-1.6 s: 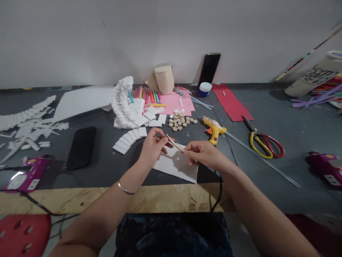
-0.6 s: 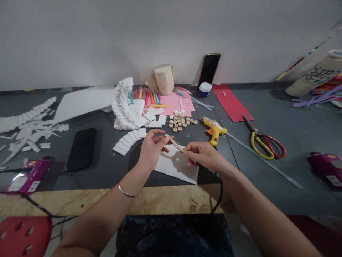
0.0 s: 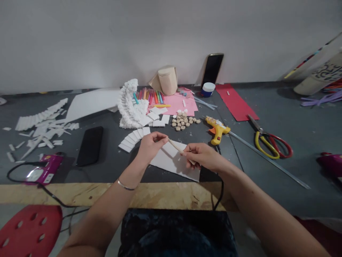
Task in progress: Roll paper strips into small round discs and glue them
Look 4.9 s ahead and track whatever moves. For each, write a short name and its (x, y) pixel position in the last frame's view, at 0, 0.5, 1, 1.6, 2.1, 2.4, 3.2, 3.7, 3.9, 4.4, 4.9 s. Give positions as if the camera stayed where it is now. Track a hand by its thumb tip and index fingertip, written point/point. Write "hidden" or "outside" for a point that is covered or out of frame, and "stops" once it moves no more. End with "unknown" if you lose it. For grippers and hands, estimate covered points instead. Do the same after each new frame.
beige paper strip: (175, 146) (172, 155) (173, 156) (172, 155) (173, 156) (174, 157) (175, 149) (175, 149) (176, 150) (179, 149) (182, 146)
left hand: (168, 139)/(167, 139) (164, 146)/(164, 148) (166, 147)/(166, 152) (164, 147)/(164, 148) (163, 148)/(165, 149) (164, 146)/(166, 147) (164, 143)/(163, 141) (167, 144)/(162, 142) (168, 146)/(163, 142) (171, 147)/(166, 143) (176, 146)/(172, 143)
right hand: (181, 154)/(186, 159) (177, 163)/(179, 167) (178, 164)/(181, 168) (178, 164)/(180, 167) (181, 166)/(178, 164) (182, 166)/(178, 165) (181, 159)/(179, 159) (185, 159)/(179, 159) (186, 158)/(179, 157) (189, 152)/(185, 154) (193, 147)/(185, 148)

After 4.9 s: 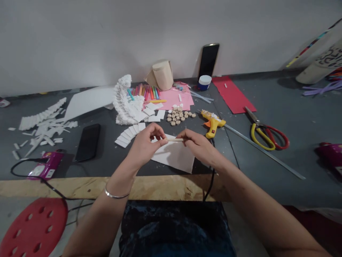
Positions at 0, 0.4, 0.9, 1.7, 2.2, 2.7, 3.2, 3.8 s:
left hand: (168, 141)/(164, 138) (173, 141)/(168, 138) (177, 144)/(172, 138) (178, 139)/(177, 138) (181, 144)/(171, 142) (182, 147)/(172, 145) (180, 145)/(178, 142) (180, 142)/(178, 141)
right hand: (185, 141)/(178, 142) (176, 142)/(174, 142) (177, 143)/(174, 145) (180, 139)/(178, 141) (180, 142)/(179, 143) (178, 145)/(179, 148) (179, 142)/(180, 145) (180, 141)/(181, 144)

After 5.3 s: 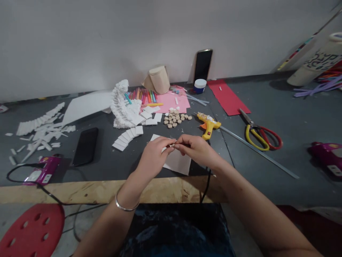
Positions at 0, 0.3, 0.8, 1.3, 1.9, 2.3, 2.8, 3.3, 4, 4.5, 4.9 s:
beige paper strip: (174, 146) (174, 143) (174, 142) (175, 143) (176, 138) (174, 140) (173, 143) (174, 147) (176, 140) stops
left hand: (173, 147)/(176, 142) (173, 143)/(176, 140) (175, 144)/(174, 142) (177, 145)/(175, 141) (179, 139)/(179, 139) (175, 139)/(175, 138) (179, 146)/(171, 144) (181, 152)/(171, 147) (178, 142)/(179, 139) (177, 141)/(177, 138) (180, 146)/(173, 143)
right hand: (175, 146)/(178, 150) (176, 143)/(175, 146) (178, 143)/(177, 145) (179, 143)/(177, 147) (179, 139)/(179, 141) (180, 142)/(178, 146) (179, 144)/(177, 147) (177, 147)/(177, 148) (179, 141)/(181, 140) (180, 141)/(179, 143) (178, 143)/(177, 144)

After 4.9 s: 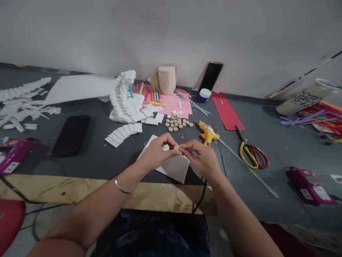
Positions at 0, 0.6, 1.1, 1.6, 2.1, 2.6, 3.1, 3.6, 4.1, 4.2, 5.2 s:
left hand: (183, 153)/(175, 148) (182, 149)/(178, 146) (182, 146)/(183, 144) (181, 146)/(179, 143) (181, 146)/(179, 143) (179, 145)/(180, 142) (182, 148)/(176, 146) (180, 146)/(180, 142) (180, 145)/(180, 141) (178, 144)/(179, 140) (181, 144)/(181, 142)

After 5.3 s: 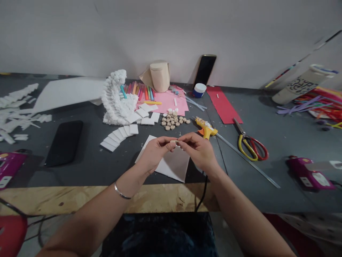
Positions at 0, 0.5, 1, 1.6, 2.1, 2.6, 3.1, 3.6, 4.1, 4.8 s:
beige paper strip: (173, 142) (174, 143) (174, 142) (174, 146) (174, 143) (173, 142) (166, 134) (160, 135) stops
yellow hot glue gun: (206, 128) (206, 128) (206, 128) (206, 128) (206, 128) (206, 128) (203, 130) (214, 134) (216, 120) (191, 142)
left hand: (179, 143)/(178, 141) (178, 144)/(178, 141) (178, 145)/(178, 141) (180, 150)/(173, 147) (176, 144)/(176, 140) (175, 143)/(176, 141) (165, 137)/(167, 134) (161, 136)/(162, 136) (160, 133)/(161, 133) (164, 134)/(161, 131)
right hand: (179, 142)/(179, 142) (179, 143)/(178, 142) (178, 143)/(179, 144) (177, 147)/(177, 149) (177, 144)/(176, 144) (178, 142)/(179, 142) (194, 136)/(200, 141) (206, 139)/(209, 142) (204, 130)/(206, 127) (181, 146)/(182, 147)

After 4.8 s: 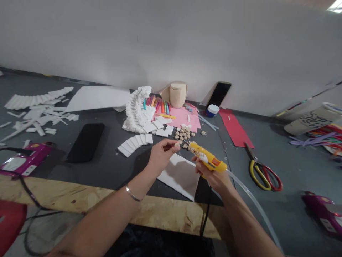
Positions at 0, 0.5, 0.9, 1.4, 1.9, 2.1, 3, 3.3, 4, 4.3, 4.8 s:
beige paper strip: (177, 145) (178, 146) (177, 145) (177, 144) (178, 145) (177, 145) (184, 150) (184, 153) (186, 159) (188, 160) (190, 160)
yellow hot glue gun: (207, 158) (204, 160) (204, 161) (204, 160) (207, 159) (205, 160) (214, 149) (222, 152) (220, 146) (221, 147) (227, 147)
left hand: (182, 146)/(178, 144) (182, 147)/(179, 144) (181, 145)/(180, 144) (181, 145)/(178, 145) (182, 146)/(179, 145) (181, 145)/(179, 145) (189, 154)/(182, 150) (191, 158)/(183, 153) (193, 161)/(185, 159) (193, 162)/(186, 161) (192, 163)/(187, 161)
right hand: (197, 161)/(196, 162) (194, 165)/(197, 167) (194, 164)/(196, 165) (194, 164)/(196, 164) (195, 162)/(197, 164) (194, 163)/(197, 164) (213, 145)/(208, 146) (216, 149)/(215, 149) (221, 147)/(219, 149) (220, 154)/(217, 157) (195, 160)/(191, 161)

